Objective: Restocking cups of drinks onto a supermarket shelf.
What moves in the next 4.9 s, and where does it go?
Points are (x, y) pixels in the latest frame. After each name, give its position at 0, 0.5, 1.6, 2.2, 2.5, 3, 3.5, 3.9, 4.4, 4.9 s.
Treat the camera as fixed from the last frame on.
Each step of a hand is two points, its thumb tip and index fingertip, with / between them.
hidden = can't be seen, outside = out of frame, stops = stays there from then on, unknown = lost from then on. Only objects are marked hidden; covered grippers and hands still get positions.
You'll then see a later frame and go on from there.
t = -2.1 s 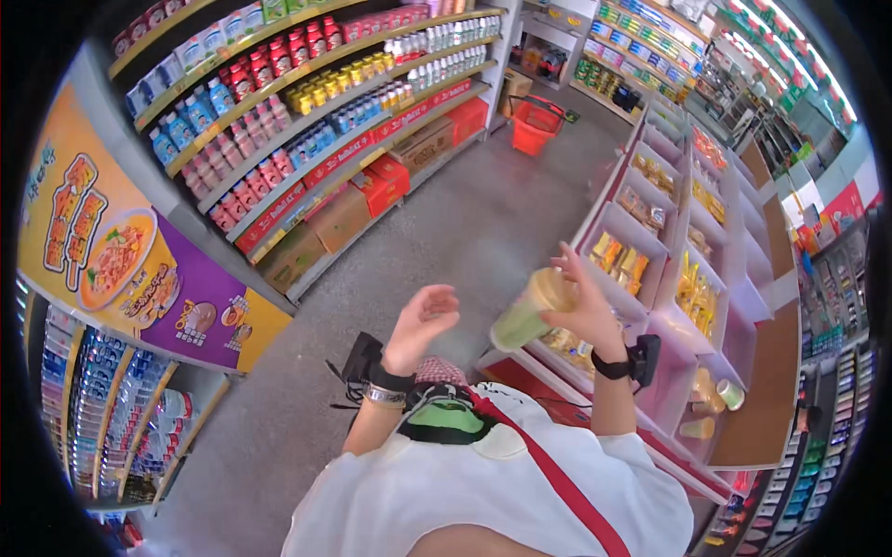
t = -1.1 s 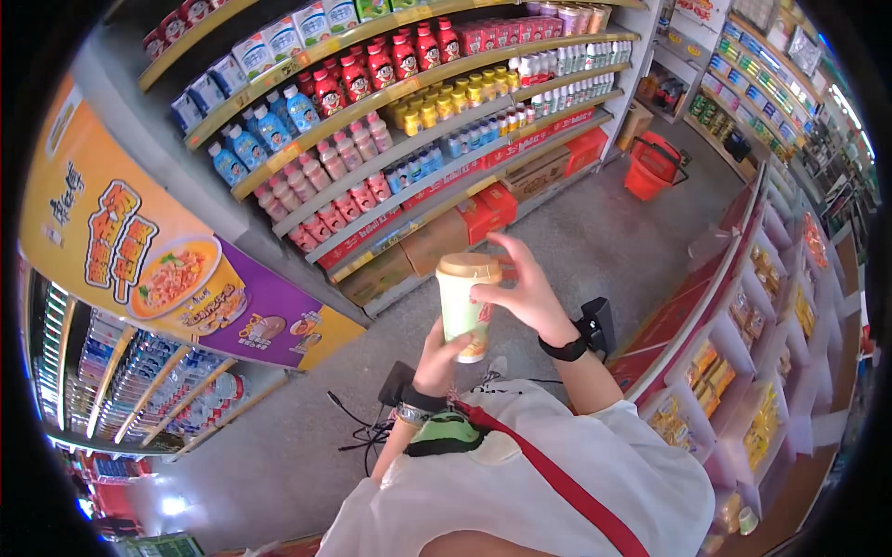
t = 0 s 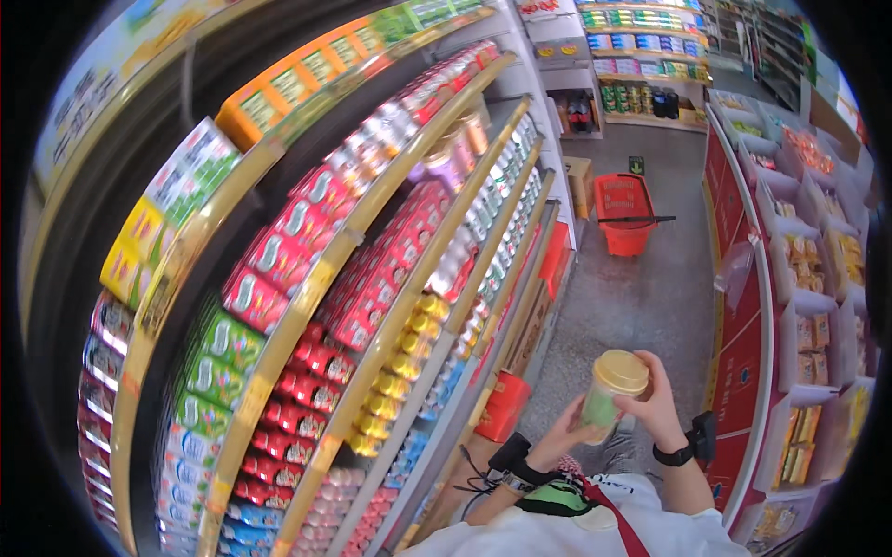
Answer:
green milk tea cup with gold lid: (609, 394) (635, 236) (509, 89) (491, 109) (490, 110) (492, 100) stops
left hand: (596, 426)/(595, 394) (607, 270)/(602, 260) (535, 156)/(526, 155) (536, 159)/(529, 163) (535, 163)/(529, 166) (522, 171)/(519, 170) (525, 196)/(531, 196) (597, 210)/(603, 209) (646, 322)/(649, 321) (647, 427)/(653, 416)
right hand: (616, 400)/(634, 355) (634, 253)/(642, 219) (510, 101)/(516, 79) (480, 107)/(480, 89) (480, 108)/(480, 91) (547, 107)/(539, 106) (646, 178)/(643, 183) (674, 229)/(673, 228) (703, 349)/(700, 348) (715, 447)/(711, 443)

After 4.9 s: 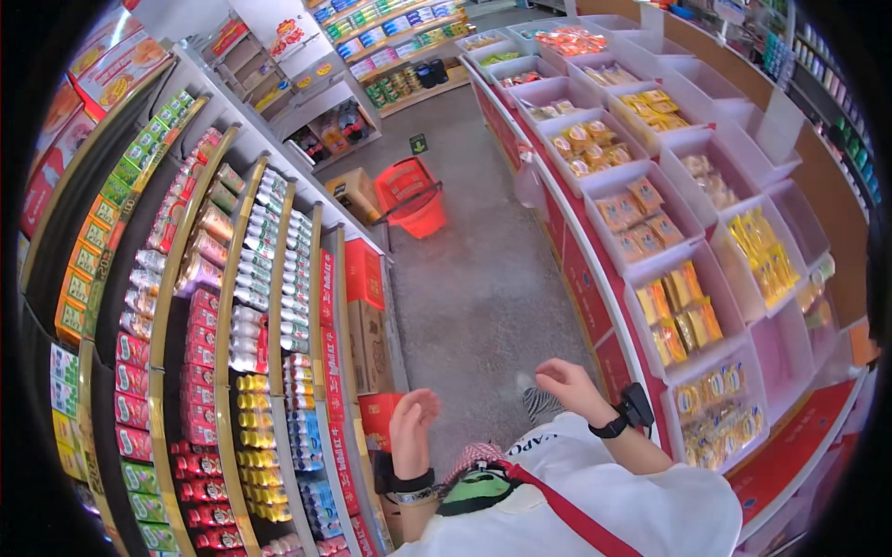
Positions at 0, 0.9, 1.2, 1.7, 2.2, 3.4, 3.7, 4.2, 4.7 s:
green milk tea cup with gold lid: hidden (826, 274) (826, 274) (826, 274) (816, 267) (764, 489) outside outside outside
left hand: (415, 405)/(424, 390) (603, 485)/(597, 466) (631, 520)/(623, 501) (639, 547)/(623, 533) (729, 536)/(705, 539) outside outside outside outside
right hand: (538, 378)/(537, 374) (733, 432)/(732, 424) (770, 426)/(767, 420) (795, 381)/(801, 371) (798, 279)/(814, 259) (760, 486)/(764, 444) outside outside outside

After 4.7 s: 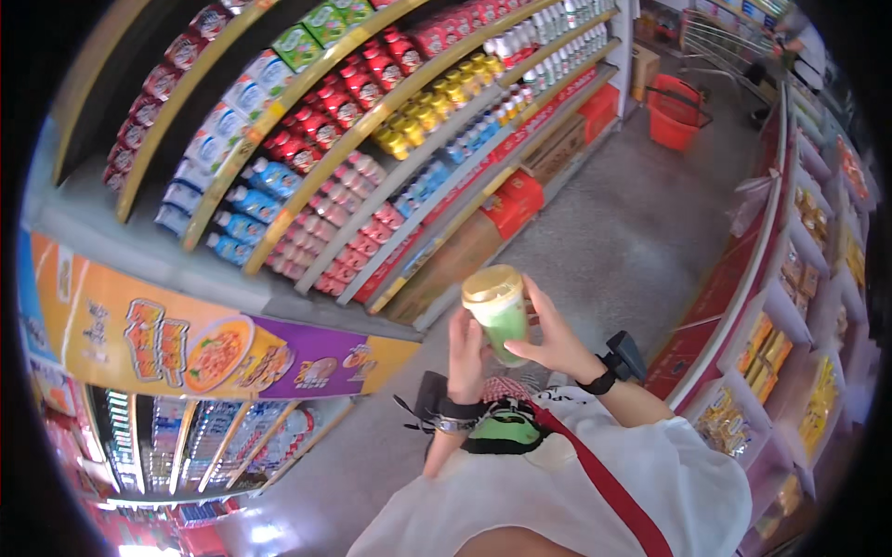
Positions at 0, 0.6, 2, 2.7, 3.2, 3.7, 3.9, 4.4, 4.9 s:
green milk tea cup with gold lid: (500, 315) (501, 161) (618, 20) outside outside outside outside outside hidden
left hand: (473, 321)/(470, 305) (498, 175)/(501, 162) (615, 40)/(602, 33) (595, 3)/outside (603, 13)/(586, 12) (608, 17)/(589, 16) (608, 23)/(589, 24) (621, 69)/(606, 72) (651, 143)/(639, 155)
right hand: (508, 344)/(525, 275) (511, 195)/(522, 160) (613, 37)/(629, 26) outside outside outside outside (591, 66)/(579, 65) (608, 146)/(602, 155)

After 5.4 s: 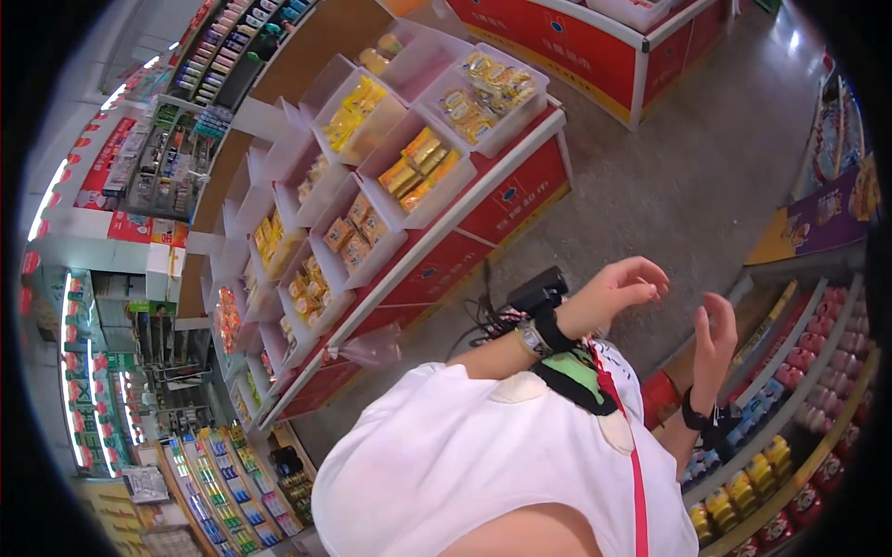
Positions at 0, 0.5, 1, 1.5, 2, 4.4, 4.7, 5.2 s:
green milk tea cup with gold lid: hidden hidden hidden hidden outside outside outside (673, 17)
left hand: (651, 292)/(664, 282) (633, 133)/(644, 130) (576, 35)/(584, 33) outside outside (521, 16)/(516, 26) (611, 23)/(608, 42) (702, 68)/(704, 92)
right hand: (701, 310)/(707, 299) (699, 179)/(699, 168) (666, 79)/(662, 71) (638, 12)/(630, 6) outside (467, 15)/(425, 24) (576, 18)/(545, 35) (655, 77)/(653, 114)

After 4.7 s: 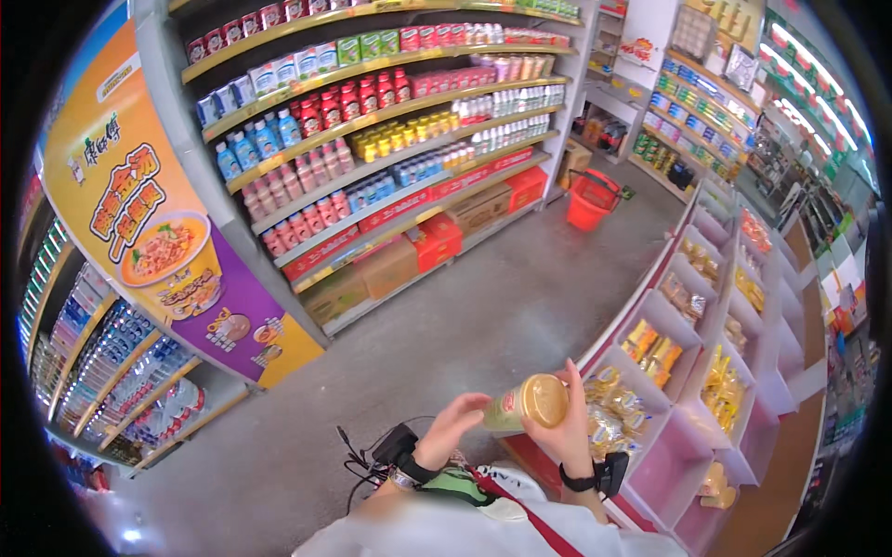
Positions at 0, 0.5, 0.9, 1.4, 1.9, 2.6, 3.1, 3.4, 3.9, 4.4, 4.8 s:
green milk tea cup with gold lid: (527, 405) (458, 291) (505, 216) (524, 180) (518, 123) (559, 93) (563, 62) (554, 61) (547, 63) stops
left hand: (483, 416)/(490, 399) (387, 355)/(392, 345) (411, 234)/(413, 227) (517, 212)/(526, 198) (517, 146)/(521, 136) (528, 124)/(525, 124) (545, 91)/(537, 88) (546, 86)/(535, 82) (546, 84)/(531, 78) (548, 87)/(534, 81) (550, 88)/(538, 84)
right hand: (527, 419)/(570, 365) (461, 325)/(482, 274) (506, 253)/(524, 219) (522, 202)/(539, 183) (517, 140)/(539, 129) (558, 106)/(572, 102) (556, 72)/(566, 65) (546, 70)/(552, 61) stops

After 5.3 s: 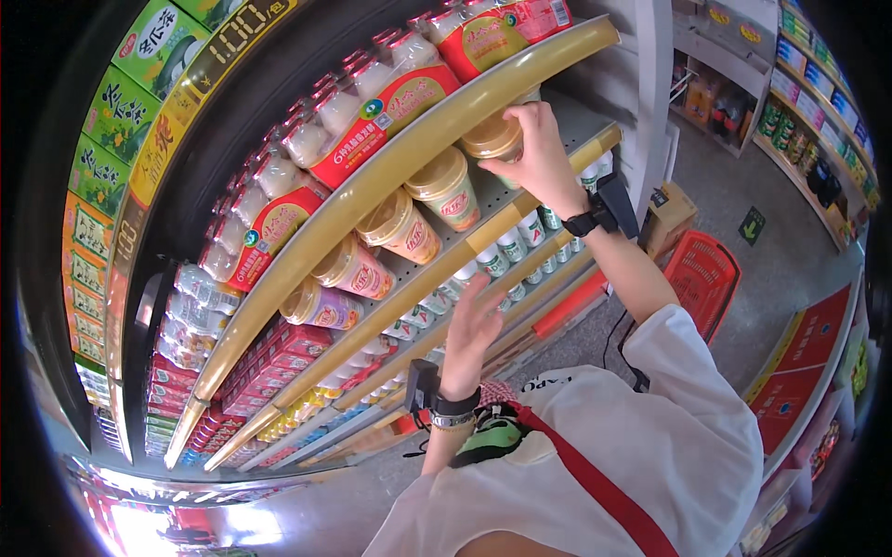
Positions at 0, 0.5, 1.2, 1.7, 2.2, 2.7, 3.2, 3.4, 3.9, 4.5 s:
left hand: (498, 319)/(480, 278) (504, 330)/(489, 287) (491, 339)/(480, 302) (485, 344)/(474, 307) (497, 346)/(488, 310) (472, 359)/(463, 326) (417, 407)/(417, 386) (386, 429)/(389, 408) (326, 519)/(325, 508) outside
right hand: (495, 154)/(510, 113) (486, 162)/(505, 108) (445, 213)/(465, 155) (445, 205)/(464, 147) (502, 167)/(533, 112) (515, 206)/(536, 168) (490, 399)/(482, 385) (459, 409)/(455, 397) (390, 486)/(382, 476) (381, 555)/(374, 554)

